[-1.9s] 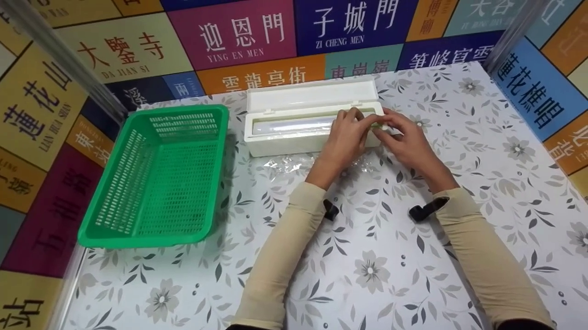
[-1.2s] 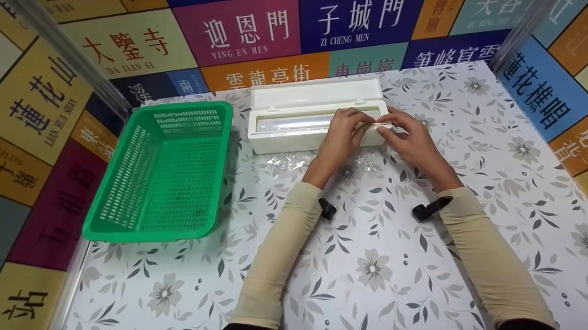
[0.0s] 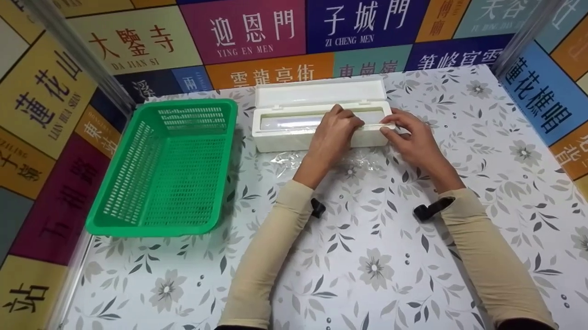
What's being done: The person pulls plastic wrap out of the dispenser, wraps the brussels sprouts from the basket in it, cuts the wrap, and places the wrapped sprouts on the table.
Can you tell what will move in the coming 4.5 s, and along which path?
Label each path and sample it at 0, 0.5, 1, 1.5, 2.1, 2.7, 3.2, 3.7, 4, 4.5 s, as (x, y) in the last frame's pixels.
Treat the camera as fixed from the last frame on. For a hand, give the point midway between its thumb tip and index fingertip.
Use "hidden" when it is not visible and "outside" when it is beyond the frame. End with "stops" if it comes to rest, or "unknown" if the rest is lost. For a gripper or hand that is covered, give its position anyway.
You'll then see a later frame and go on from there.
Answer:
left hand: (363, 120) (333, 121) (328, 122) (316, 123) (302, 124) (298, 124) (297, 124) (295, 124) (287, 125) (275, 127)

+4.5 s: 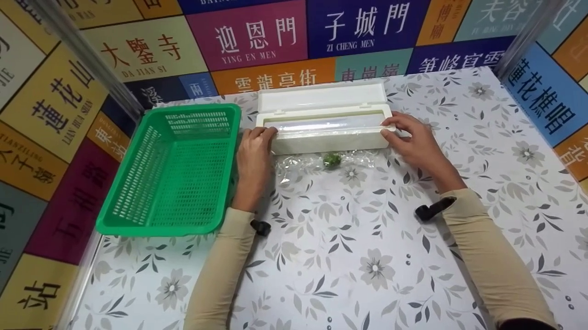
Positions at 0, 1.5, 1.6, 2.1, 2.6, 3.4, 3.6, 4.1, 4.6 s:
left hand: (277, 130) (273, 128) (272, 128) (271, 128) (279, 128) (280, 134) (280, 135) (279, 137) (279, 147)
right hand: (388, 125) (388, 125) (388, 125) (388, 125) (390, 117) (385, 125) (386, 128) (387, 129) (381, 146)

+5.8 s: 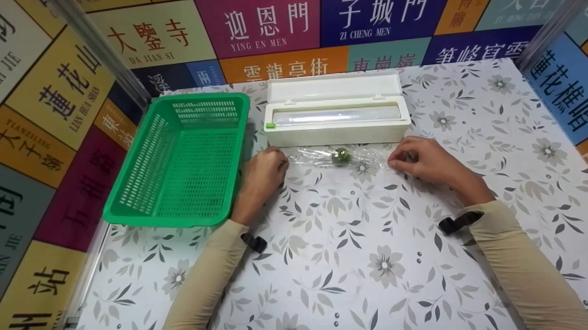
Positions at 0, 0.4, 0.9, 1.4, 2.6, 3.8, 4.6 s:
brussels sprout: (342, 157) (342, 157) (342, 157) (342, 156) (333, 182) (336, 179) (338, 186)
sheet of clear plastic wrap: (337, 159) (340, 157) (339, 157) (344, 156) (333, 181) (332, 179) (331, 173)
left hand: (292, 158) (294, 157) (308, 146) (343, 152) (338, 177) (342, 175) (345, 184)
right hand: (395, 159) (397, 154) (379, 146) (353, 153) (348, 178) (346, 185) (347, 179)

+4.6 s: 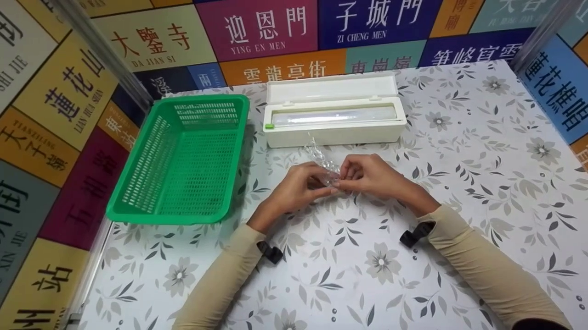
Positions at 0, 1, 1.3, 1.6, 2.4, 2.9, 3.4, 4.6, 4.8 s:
left hand: (342, 183) (336, 174) (333, 171) (337, 174) (336, 172) (337, 169) (339, 171) (336, 182) (335, 180)
right hand: (344, 178) (343, 175) (343, 175) (343, 175) (342, 173) (341, 167) (341, 169) (342, 173) (341, 177)

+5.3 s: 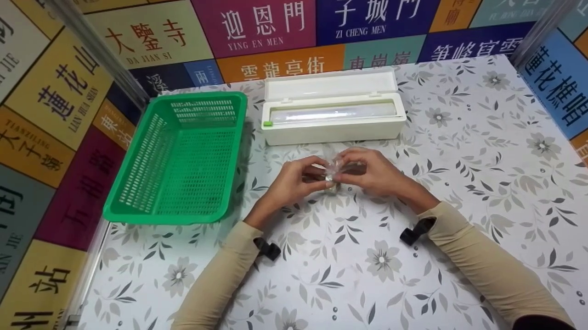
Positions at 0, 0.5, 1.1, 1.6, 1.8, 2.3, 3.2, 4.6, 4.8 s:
right hand: (340, 172) (341, 180) (343, 184) (344, 179) (343, 180) (339, 179) (336, 170) (339, 171) (341, 172)

